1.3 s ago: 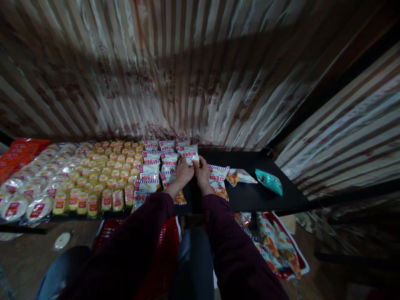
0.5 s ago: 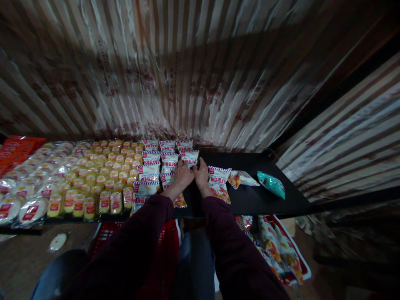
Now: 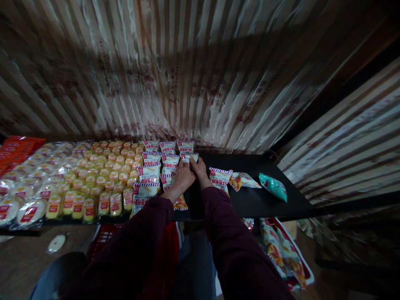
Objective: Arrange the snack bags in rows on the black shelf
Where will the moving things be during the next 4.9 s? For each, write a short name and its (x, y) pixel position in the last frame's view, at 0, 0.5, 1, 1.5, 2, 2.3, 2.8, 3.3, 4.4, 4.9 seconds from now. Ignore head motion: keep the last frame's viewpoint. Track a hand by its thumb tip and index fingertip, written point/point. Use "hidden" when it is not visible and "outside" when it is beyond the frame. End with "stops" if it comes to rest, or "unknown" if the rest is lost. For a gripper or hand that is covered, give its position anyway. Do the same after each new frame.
white snack bag with striped edges: (221, 181) (221, 181) (221, 181) (221, 181) (221, 181) (219, 179) (217, 187) (211, 204) (174, 237) (167, 244)
left hand: (190, 173)/(188, 164) (190, 173)/(188, 163) (189, 173)/(188, 163) (191, 174)/(192, 164) (202, 186)/(204, 178) (212, 199)/(214, 191) (212, 214)/(217, 202) (203, 231)/(205, 219) (175, 261)/(172, 245) (164, 272)/(165, 247)
right hand: (192, 158)/(195, 157) (191, 158)/(193, 157) (190, 158)/(196, 155) (192, 160)/(198, 154) (207, 171)/(208, 162) (220, 185)/(221, 176) (220, 198)/(223, 189) (215, 217)/(217, 207) (173, 269)/(182, 243) (167, 276)/(175, 244)

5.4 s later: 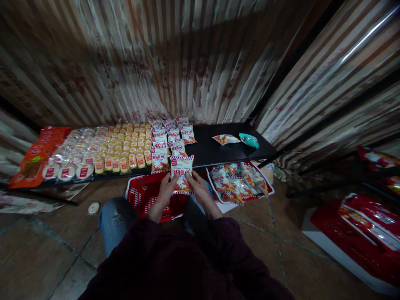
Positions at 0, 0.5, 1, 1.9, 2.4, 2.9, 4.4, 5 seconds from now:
white snack bag with striped edges: (182, 173) (182, 174) (184, 176) (177, 177) (174, 177) (175, 180) (200, 169) (204, 160)
left hand: (180, 173)/(179, 174) (178, 173)/(179, 173) (175, 180)/(176, 175) (178, 179)/(178, 174) (172, 182)/(173, 174) unknown
right hand: (186, 173)/(184, 170) (187, 173)/(186, 171) (188, 176)/(187, 172) (186, 180)/(181, 175) (186, 181)/(181, 176) (185, 186)/(181, 178) (206, 178)/(208, 167) (210, 163)/(211, 159)

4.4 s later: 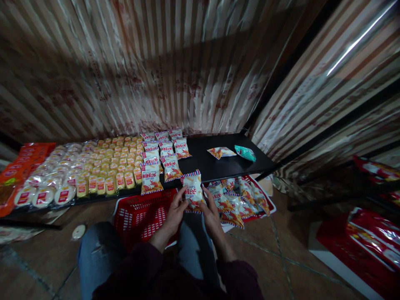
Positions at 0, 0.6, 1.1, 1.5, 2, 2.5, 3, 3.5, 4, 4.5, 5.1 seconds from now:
white snack bag with striped edges: (193, 190) (197, 178) (193, 162) (190, 157) (186, 156) (185, 157) stops
left hand: (190, 200)/(188, 188) (193, 190)/(194, 178) (192, 173)/(192, 163) (191, 166)/(188, 158) (190, 164)/(186, 157) (190, 162)/(188, 159) (189, 163)/(188, 160) (196, 177)/(194, 167) (181, 209)/(183, 198) (162, 253)/(163, 241) (166, 250)/(166, 246)
right hand: (199, 200)/(202, 187) (204, 182)/(206, 176) (198, 165)/(200, 161) (194, 160)/(196, 155) (192, 159)/(194, 154) (190, 161)/(193, 155) (189, 162)/(191, 156) (192, 168)/(195, 161) (180, 200)/(175, 195) unknown

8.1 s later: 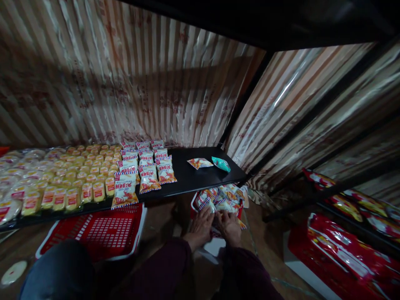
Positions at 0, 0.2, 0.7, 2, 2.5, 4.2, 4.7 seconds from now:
red basket of snack bags: (216, 212) (217, 211) (207, 216) (175, 230) (175, 234) (179, 228) (179, 225)
bunch of white and orange snack bags: (220, 202) (220, 200) (209, 206) (174, 226) (173, 230) (175, 228) (177, 225)
left hand: (210, 230)/(214, 214) (224, 225)/(223, 208) (206, 230)/(209, 221) (163, 233)/(167, 229) (162, 234)/(167, 231) (163, 232)/(168, 232) (164, 225)/(168, 228)
right hand: (220, 216)/(219, 212) (226, 211)/(223, 207) (211, 218)/(210, 216) (196, 197)/(196, 199) (192, 209)/(191, 199) unknown

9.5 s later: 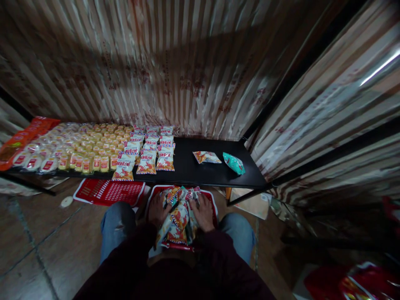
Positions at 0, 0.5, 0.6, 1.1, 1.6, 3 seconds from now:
bunch of white and orange snack bags: (179, 216) (179, 217) (178, 215) (179, 209) stops
left hand: (168, 203)/(165, 194) (170, 204)/(171, 198) (168, 204)/(169, 198) (177, 212)/(173, 199) (176, 207)/(175, 197) (174, 204)/(170, 194)

